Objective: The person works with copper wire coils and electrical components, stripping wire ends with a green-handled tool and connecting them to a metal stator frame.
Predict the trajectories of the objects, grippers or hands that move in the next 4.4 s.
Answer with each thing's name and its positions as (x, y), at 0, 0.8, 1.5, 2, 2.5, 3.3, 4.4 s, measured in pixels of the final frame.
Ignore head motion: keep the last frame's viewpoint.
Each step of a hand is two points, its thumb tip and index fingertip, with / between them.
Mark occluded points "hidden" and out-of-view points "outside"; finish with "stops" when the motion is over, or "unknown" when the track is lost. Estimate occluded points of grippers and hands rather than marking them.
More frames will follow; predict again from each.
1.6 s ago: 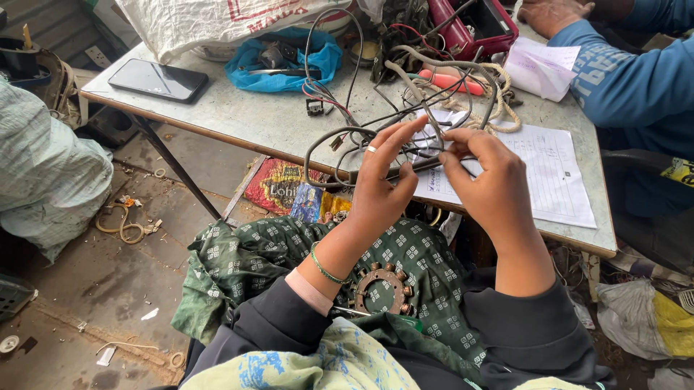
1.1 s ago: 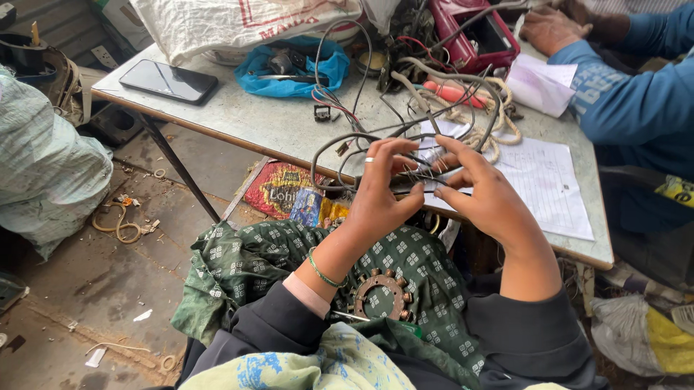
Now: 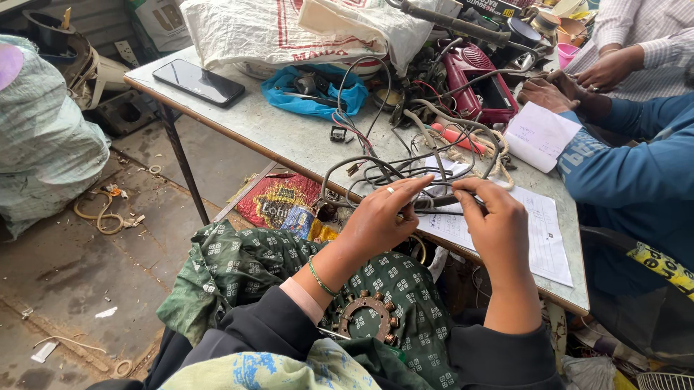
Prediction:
tangled grey and black wire harness: (410, 179) (414, 177) (412, 178) (413, 178) (415, 180) (418, 188) (330, 61)
left hand: (410, 213)/(433, 174) (402, 180)/(412, 168) (387, 168)/(398, 156) (353, 136)/(363, 123) (424, 91)/(440, 68) (397, 202)/(392, 165) outside
right hand: (458, 193)/(457, 185) (441, 209)/(438, 181) (437, 224)/(433, 221) (469, 194)/(454, 208) (461, 222)/(451, 214) (446, 222)/(451, 213) (432, 206)/(442, 194)

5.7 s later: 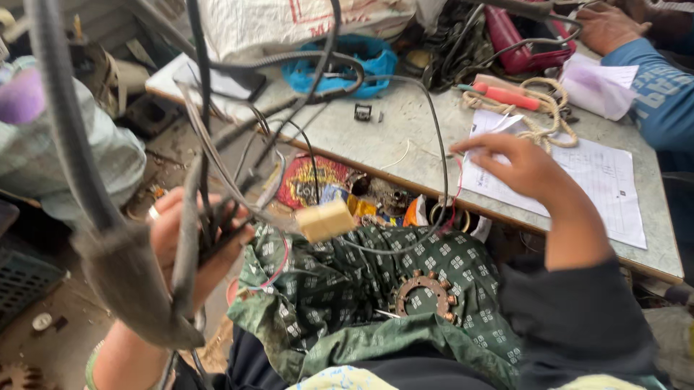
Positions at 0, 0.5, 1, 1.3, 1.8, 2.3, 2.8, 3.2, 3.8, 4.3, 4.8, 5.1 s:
tangled grey and black wire harness: (195, 206) (178, 234) (308, 277) (347, 287) (333, 272) (326, 271) (376, 279) (381, 298) (365, 301) (353, 307) (357, 308) (370, 309)
toothed metal stator ring: (423, 299) (423, 299) (423, 299) (423, 299) (425, 297) (491, 323) (463, 247) (443, 194) (416, 123) (423, 132) stops
green-handled screwdriver: (403, 319) (403, 319) (403, 319) (403, 319) (403, 319) (462, 313) (373, 349) (373, 349) (373, 349) (389, 290) (408, 264) (461, 256)
left hand: (249, 232)/(231, 212) (214, 260)/(206, 230) (288, 303)/(305, 273) (313, 300)/(336, 270) (333, 290)/(334, 263) (329, 287)/(328, 260) (351, 282)/(361, 259) (354, 320)/(362, 305) (345, 343)/(351, 320) outside/(345, 361) (327, 250)/(338, 253) (331, 245)/(341, 248)
right hand: (471, 166)/(457, 151) (468, 208)/(464, 198) (479, 300)/(453, 288) (448, 318)/(426, 305) (459, 320)/(438, 307) (540, 324)/(516, 309) (558, 213)/(554, 209) (499, 83)/(503, 85) (451, 159)/(445, 129) (402, 283)/(400, 270) (414, 271)/(424, 268) (466, 256)/(467, 254)

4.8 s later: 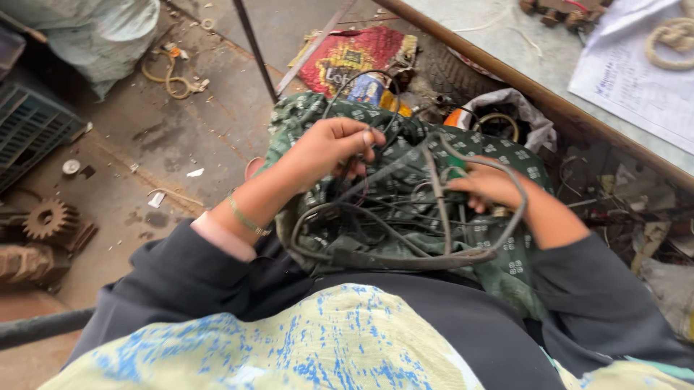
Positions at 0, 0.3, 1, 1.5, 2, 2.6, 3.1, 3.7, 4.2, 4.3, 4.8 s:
tangled grey and black wire harness: (396, 211) (408, 215) (388, 228) (395, 216) (397, 217) (403, 215) (402, 212) (416, 210) (416, 213) (416, 214) (424, 214)
toothed metal stator ring: (566, 5) (566, 5) (566, 5) (566, 5) (566, 5) (566, 5) outside outside stops
green-handled screwdriver: (458, 173) (540, 169) (658, 93) (679, 16) (654, 59) (654, 59) (654, 59) (654, 59) (646, 68) (668, 57) (649, 45)
thin white wire scrap: (507, 16) (507, 16) (507, 16) (507, 16) (507, 16) (461, 54) hidden hidden hidden hidden hidden
left hand: (372, 141)/(383, 148) (375, 139)/(384, 145) (385, 180)/(388, 172) (389, 180)/(383, 169) (399, 209)/(405, 196) (404, 209)/(407, 204) (404, 206)/(407, 204) (409, 213)/(413, 209) (410, 224)/(416, 219) (411, 225)/(417, 220) (418, 220)/(420, 218)
right hand: (452, 185)/(462, 184) (526, 175)/(528, 173) (661, 97)/(657, 81) (580, 41)/(576, 17) (553, 23)/(557, 2) (479, 36)/(478, 21) (525, 36)/outside (578, 0)/outside (621, 82)/(648, 46) (638, 74)/(666, 38) (576, 27)/(578, 7)

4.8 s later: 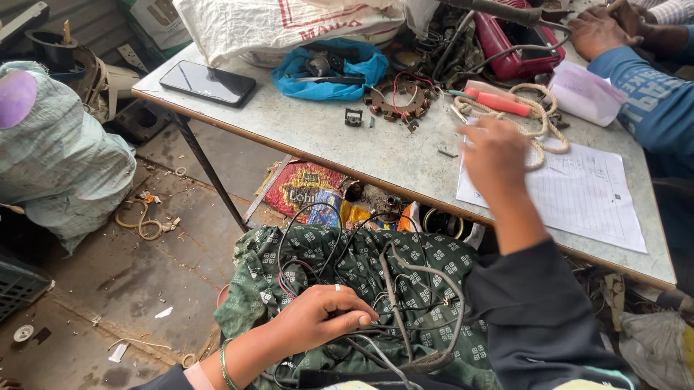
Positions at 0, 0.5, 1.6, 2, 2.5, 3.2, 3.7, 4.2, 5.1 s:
tangled grey and black wire harness: (374, 314) (372, 321) (339, 308) (338, 307) (338, 306) (348, 302) (348, 299) (348, 312) (342, 310)
green-handled screwdriver: (504, 158) (481, 155) stops
short red wire with connector: hidden hidden (396, 325) (395, 337) (393, 341) (386, 320) (381, 316) (395, 297) (397, 284)
left hand: (368, 321)/(373, 318) (362, 311)/(371, 310) (373, 339)/(378, 324) (372, 337)/(372, 329) (368, 348)/(367, 339) (368, 323)/(366, 321) (375, 325)/(372, 315) (365, 323)/(377, 306) (372, 317)/(376, 299)
right hand: (461, 146)/(458, 133) (454, 90)/(462, 88) (424, 332)/(413, 309) (415, 349)/(398, 319) (410, 352)/(409, 343) (401, 338)/(394, 302) (390, 326)/(387, 307) (428, 277)/(424, 269) (400, 314)/(395, 303)

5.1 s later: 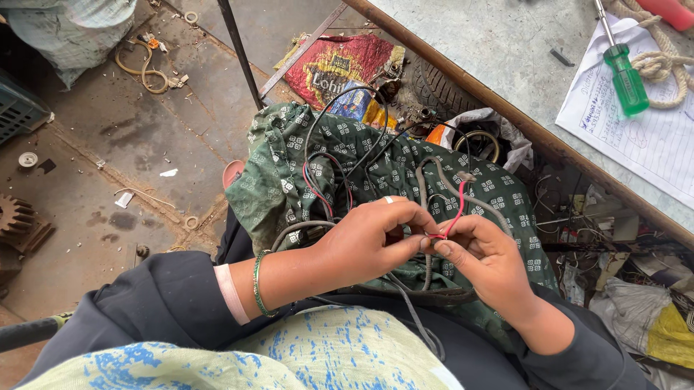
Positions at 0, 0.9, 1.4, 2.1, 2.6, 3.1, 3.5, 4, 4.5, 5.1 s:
tangled grey and black wire harness: (396, 233) (395, 235) (391, 243) (386, 237) (402, 239) (438, 239) (396, 235) (390, 233) (410, 237) (433, 250)
short red wire with connector: (455, 217) (432, 252) (455, 220) hidden hidden hidden hidden hidden hidden hidden
left hand: (425, 246)/(433, 229) (422, 255)/(416, 260) (411, 241)/(430, 213) (400, 209)/(413, 173) (397, 216)/(405, 202) (393, 200)/(400, 183) (354, 201)/(365, 182) (348, 168)/(346, 141) (330, 144)/(332, 108) (383, 269)/(386, 253)
right hand: (444, 248)/(440, 235) (440, 255)/(446, 242) (507, 230)/(510, 218) (456, 274)/(448, 246) (453, 305)/(431, 290) (570, 210)/(539, 200) (504, 212)/(500, 180) (479, 202)/(470, 194) (548, 260)/(540, 229) (650, 233)/(636, 222)

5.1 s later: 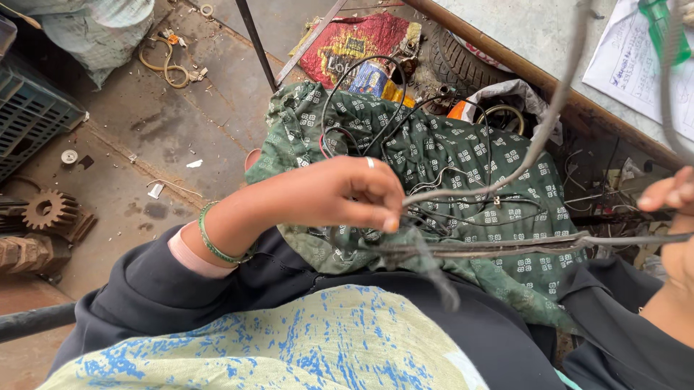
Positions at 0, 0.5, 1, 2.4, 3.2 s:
tangled grey and black wire harness: (445, 217) (444, 200) (435, 186) (398, 172) (388, 191)
left hand: (392, 234)/(395, 220) (392, 181)/(409, 150) (348, 102)/(409, 106) (273, 86)/(338, 129) (373, 108)/(390, 122)
right hand: (682, 186)/(667, 177) outside/(693, 202) (670, 189)/(667, 172) (492, 161)/(507, 124) (467, 198)/(456, 177)

